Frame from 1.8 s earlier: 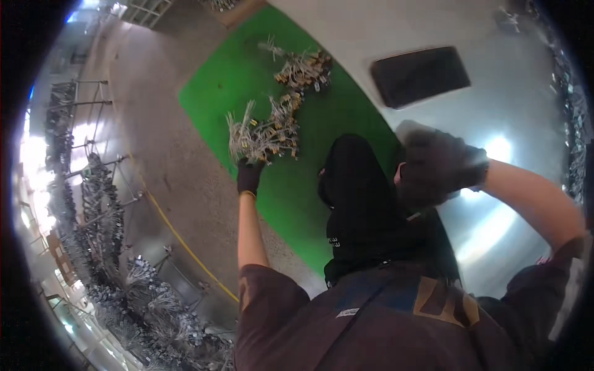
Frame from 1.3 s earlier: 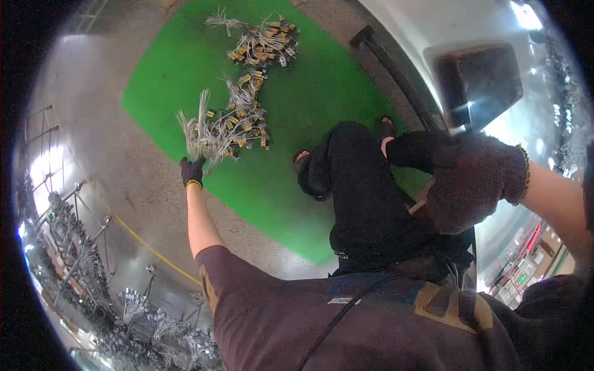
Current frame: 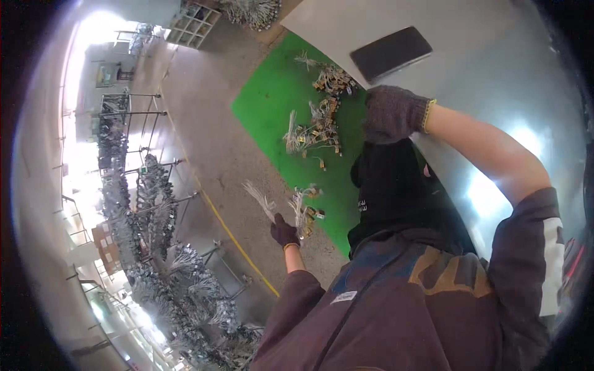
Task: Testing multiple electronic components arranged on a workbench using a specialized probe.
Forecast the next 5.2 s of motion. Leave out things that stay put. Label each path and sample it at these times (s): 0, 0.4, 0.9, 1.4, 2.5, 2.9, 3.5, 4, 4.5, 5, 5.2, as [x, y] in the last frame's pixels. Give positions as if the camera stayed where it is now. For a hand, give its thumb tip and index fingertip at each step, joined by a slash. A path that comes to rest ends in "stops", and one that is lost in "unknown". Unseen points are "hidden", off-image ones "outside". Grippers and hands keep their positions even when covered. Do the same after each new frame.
tied bundle of grey components with white leads: [297, 210] [277, 211] [536, 168] [496, 105] [535, 123] [526, 121] [531, 124] [519, 110] [521, 113] [518, 114] [496, 108]
left hand: [275, 214]/[280, 217] [238, 245]/[243, 245] [466, 273]/[410, 284] [445, 25]/[444, 27] outside/[475, 7] [478, 5]/[478, 11] [482, 1]/[482, 9] outside/[484, 6] outside/[489, 10] stops
right hand: [375, 138]/[380, 129] [433, 154]/[438, 153] [499, 261]/[489, 264] [479, 272]/[486, 266] [494, 226]/[505, 244] [439, 220]/[454, 220] [474, 208]/[507, 194] [463, 196]/[473, 187] [453, 205]/[500, 179] [450, 204]/[485, 188] [484, 213]/[515, 199]

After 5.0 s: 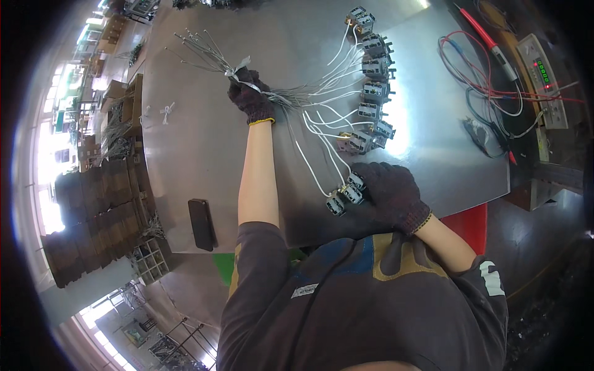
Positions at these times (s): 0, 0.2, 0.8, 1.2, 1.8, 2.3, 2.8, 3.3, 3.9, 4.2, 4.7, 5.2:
tied bundle of grey components with white leads: [325, 102] [325, 103] [326, 105] [324, 107] [326, 110] [327, 112] [318, 118] stops
right hand: [351, 202]/[357, 168] [362, 187]/[367, 155] [364, 182]/[377, 173] [369, 186]/[366, 165] [361, 179]/[357, 161] [370, 160]/[375, 140] [343, 184]/[346, 159] [358, 195]/[357, 170] [353, 170]/[342, 152] [345, 164]/[340, 144] [355, 167]/[356, 153] [343, 172]/[337, 148]

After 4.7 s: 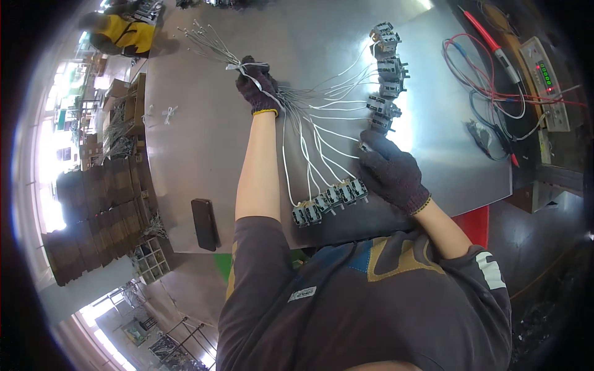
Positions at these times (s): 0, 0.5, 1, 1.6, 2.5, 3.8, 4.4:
tied bundle of grey components with white leads: [325, 121] [323, 120] [325, 121] [329, 123] [321, 130] [319, 133] [322, 135]
left hand: [242, 59]/[252, 63] [242, 59]/[252, 62] [243, 60]/[255, 66] [254, 59]/[258, 57] [247, 58]/[258, 53] [251, 55]/[265, 56] [265, 51]/[271, 52]
right hand: [361, 167]/[362, 153] [349, 172]/[344, 148] [360, 159]/[361, 151] [382, 117]/[395, 87] [383, 136]/[389, 117] [387, 134]/[395, 110] [389, 130]/[397, 120]

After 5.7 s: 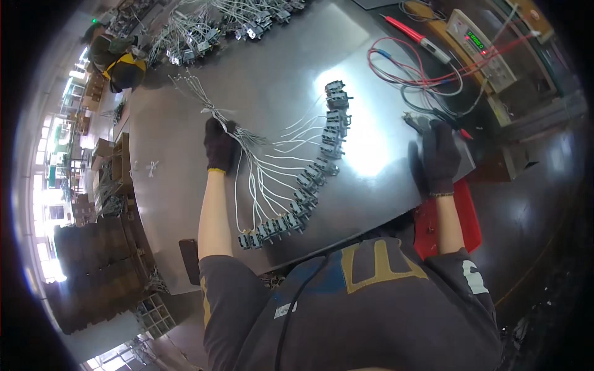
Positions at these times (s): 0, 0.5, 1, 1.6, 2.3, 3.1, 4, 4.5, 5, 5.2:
tied bundle of grey components with white leads: [274, 162] [282, 165] [282, 165] [282, 165] [303, 169] stops
white tape-wrapped test probe: [420, 123] [408, 132] [401, 140] [395, 144] [389, 117] [373, 106] [372, 118] [368, 121] stops
left hand: [230, 124]/[224, 120] [200, 201]/[192, 187] [386, 309]/[415, 247] [319, 103]/[307, 79] [348, 115]/[352, 110] [348, 118]/[354, 111] [349, 113]/[353, 112] stops
right hand: [425, 132]/[429, 125] [414, 136]/[421, 123] [404, 147]/[409, 131] [396, 151]/[401, 141] [391, 127]/[397, 109] [375, 120]/[378, 97] [369, 130]/[379, 114] [367, 137]/[376, 114] stops

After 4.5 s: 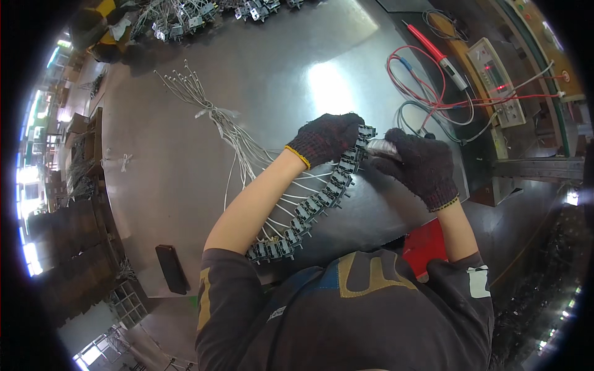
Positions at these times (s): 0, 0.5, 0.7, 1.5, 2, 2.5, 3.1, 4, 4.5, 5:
tied bundle of grey components with white leads: [292, 182] [292, 181] [291, 181] [287, 185] [289, 186] [280, 185] [289, 187] stops
white tape-wrapped test probe: [383, 147] [383, 148] [383, 148] [373, 150] [371, 154] [363, 156] [374, 164] [371, 180] [365, 176] [370, 174]
left hand: [355, 126]/[359, 123] [356, 126]/[360, 123] [356, 127]/[360, 124] [340, 163]/[337, 131] [334, 170]/[344, 142] [326, 170]/[336, 142] [331, 165]/[342, 138] [331, 165]/[339, 142] [333, 166]/[339, 137] [329, 177]/[330, 125]
right hand: [376, 161]/[389, 138] [378, 160]/[387, 139] [377, 160]/[387, 141] [365, 161]/[377, 143] [368, 162]/[375, 146] [360, 166]/[373, 149] [367, 176]/[378, 157] [363, 190]/[373, 172] [360, 188]/[372, 169] [364, 184]/[374, 163]

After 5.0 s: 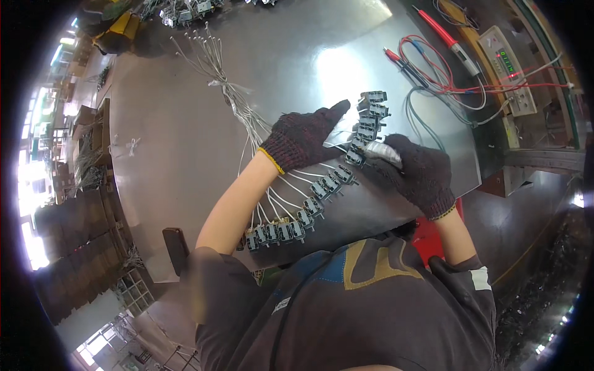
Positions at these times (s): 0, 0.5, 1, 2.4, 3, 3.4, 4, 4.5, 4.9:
tied bundle of grey components with white leads: [299, 169] [300, 167] [304, 149] [310, 149] [309, 147] [310, 148] [307, 148] [304, 141] [304, 142]
white tape-wrapped test probe: [383, 153] [381, 155] [388, 117] [382, 139] [370, 143] [375, 145] [374, 141] stops
left hand: [341, 157]/[342, 105] [343, 148]/[344, 100] [351, 120]/[336, 77] [332, 182]/[342, 130] [336, 173]/[339, 129] [339, 171]/[339, 130] [337, 165]/[338, 130] [343, 167]/[336, 114] [342, 168]/[335, 114]
right hand: [377, 163]/[387, 143] [375, 164]/[384, 145] [384, 127]/[388, 109] [378, 147]/[379, 125] [368, 154]/[377, 133] [370, 155]/[375, 134] [374, 150]/[371, 130] [368, 154]/[373, 127] [369, 153]/[370, 125]

